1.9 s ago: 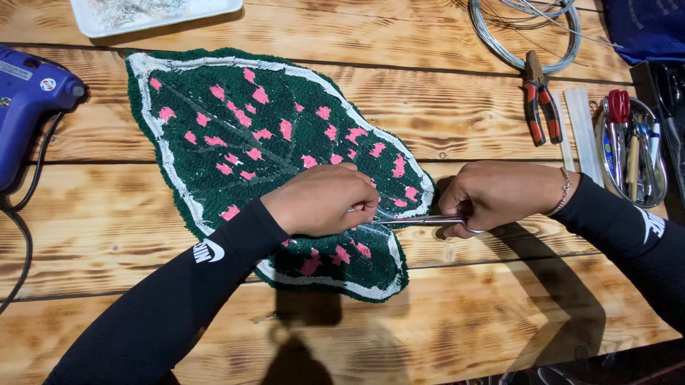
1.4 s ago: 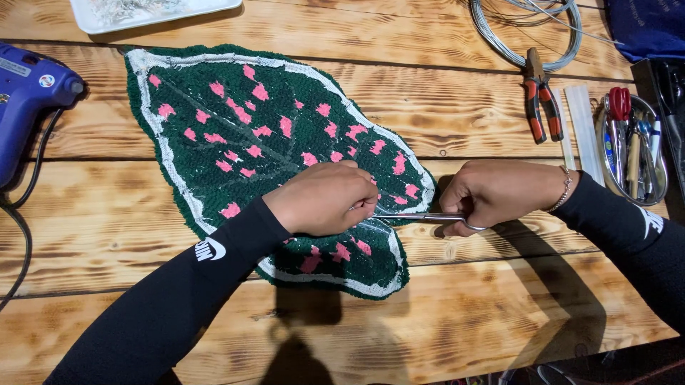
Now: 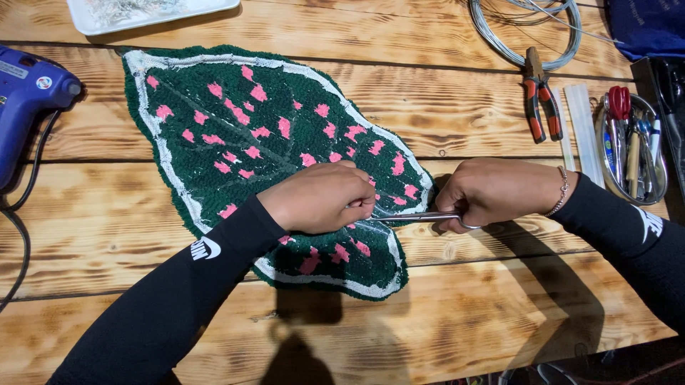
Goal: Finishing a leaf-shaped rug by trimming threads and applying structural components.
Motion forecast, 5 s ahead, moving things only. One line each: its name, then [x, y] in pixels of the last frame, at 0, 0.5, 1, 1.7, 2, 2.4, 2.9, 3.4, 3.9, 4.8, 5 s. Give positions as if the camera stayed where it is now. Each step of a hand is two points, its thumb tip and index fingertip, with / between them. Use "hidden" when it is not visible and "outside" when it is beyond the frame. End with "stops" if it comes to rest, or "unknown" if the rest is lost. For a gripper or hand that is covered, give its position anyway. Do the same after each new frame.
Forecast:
right hand: [453, 231]/[447, 228] [450, 237]/[460, 224] [450, 234]/[448, 230] [450, 240]/[458, 232] [449, 243]/[451, 236] [441, 246]/[463, 231] [440, 245]/[458, 231] [439, 247]/[465, 233] [450, 245]/[457, 239] [449, 242]/[442, 236] [451, 243]/[445, 237]

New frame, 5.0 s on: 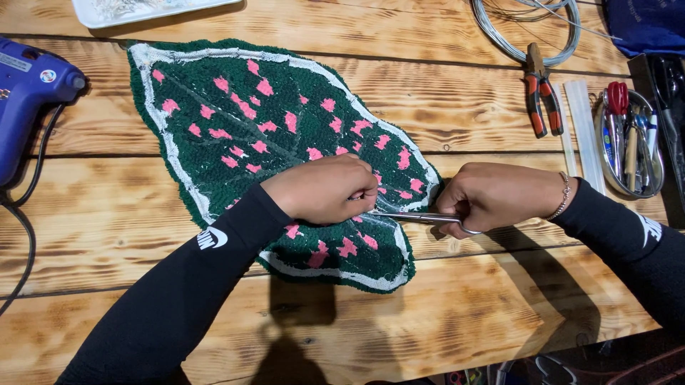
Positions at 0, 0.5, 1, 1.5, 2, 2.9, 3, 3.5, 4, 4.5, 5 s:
right hand: [453, 238]/[447, 232] [448, 231]/[447, 224] [450, 237]/[448, 230] [450, 237]/[450, 232] [449, 238]/[453, 230] [450, 232]/[447, 227] [456, 226]/[453, 225] [455, 227]/[452, 227] [456, 229]/[454, 227] [458, 226]/[457, 227] [454, 236]/[463, 227]

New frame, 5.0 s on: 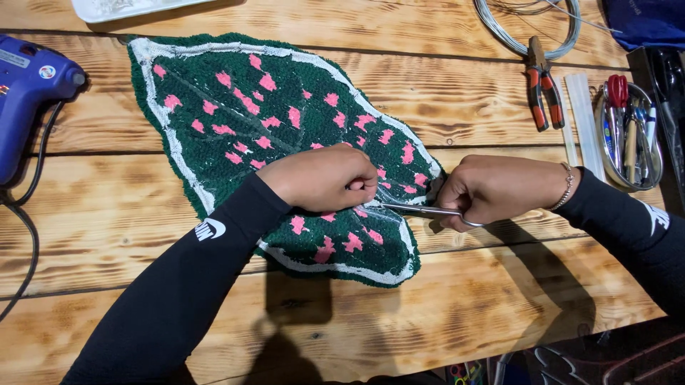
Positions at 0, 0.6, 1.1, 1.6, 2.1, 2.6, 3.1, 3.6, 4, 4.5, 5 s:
green leaf-shaped rug with pink spots: [290, 157] [292, 157] [306, 194] [298, 204] [303, 201] stops
silver metal scissors: [428, 211] [434, 168] [456, 147] [457, 193] [452, 183] [453, 178] stops
left hand: [372, 196]/[357, 196] [329, 157]/[337, 57] [338, 176]/[271, 84] [386, 180]/[380, 170] [395, 169]/[386, 169] [394, 167]/[386, 168] stops
right hand: [453, 229]/[462, 220] [434, 204]/[433, 206] [470, 180]/[462, 165] [488, 228]/[499, 203] [495, 204]/[484, 188] [479, 210]/[492, 188] [469, 213]/[485, 194] [475, 211]/[488, 192] [475, 207]/[487, 190] [475, 210]/[486, 191] [475, 207]/[475, 194]

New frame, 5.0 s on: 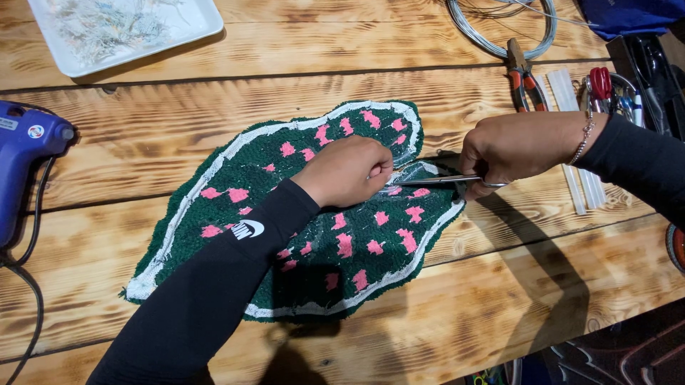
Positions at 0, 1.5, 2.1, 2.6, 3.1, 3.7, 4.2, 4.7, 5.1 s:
left hand: [387, 174]/[378, 177] [388, 173]/[380, 177] [381, 176]/[377, 175] [379, 184]/[375, 182] [379, 190]/[373, 184] [376, 193]/[380, 180] [374, 194]/[374, 190] [374, 194]/[375, 187] [377, 189]/[376, 183]

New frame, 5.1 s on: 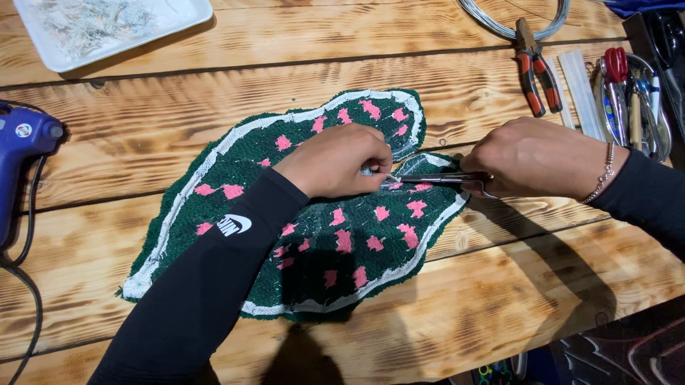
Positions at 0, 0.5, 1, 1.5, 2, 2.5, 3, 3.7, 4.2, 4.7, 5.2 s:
silver metal scissors: [444, 179] [442, 182] [443, 181] [444, 172] [448, 168] [445, 167] [445, 164] [449, 162] [448, 165] [445, 166] [447, 171]
right hand: [471, 193]/[471, 175] [468, 204]/[459, 184] [475, 201]/[466, 183] [472, 195]/[472, 182] [476, 191]/[486, 180] [468, 192]/[481, 176] [466, 191]/[484, 179] [470, 186]/[484, 173] [470, 187]/[482, 172] [466, 190]/[477, 175] [477, 195]/[478, 188]

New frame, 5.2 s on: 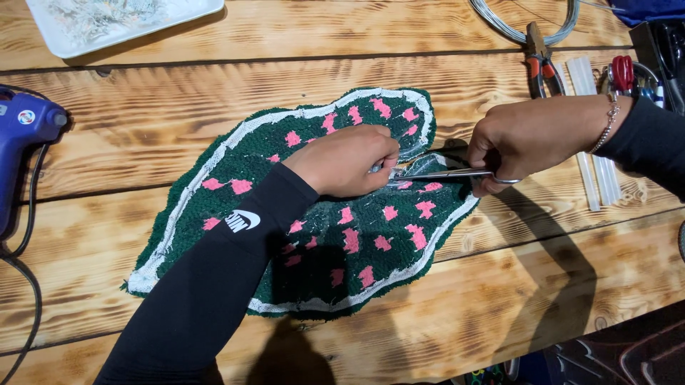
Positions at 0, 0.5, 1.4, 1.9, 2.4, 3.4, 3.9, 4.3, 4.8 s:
right hand: [485, 199]/[486, 192] [479, 200]/[486, 183] [475, 198]/[474, 188] [477, 198]/[475, 183] [474, 188]/[475, 176] [483, 185]/[482, 176] [473, 191]/[481, 180] [476, 194]/[480, 181] [469, 202]/[480, 185]

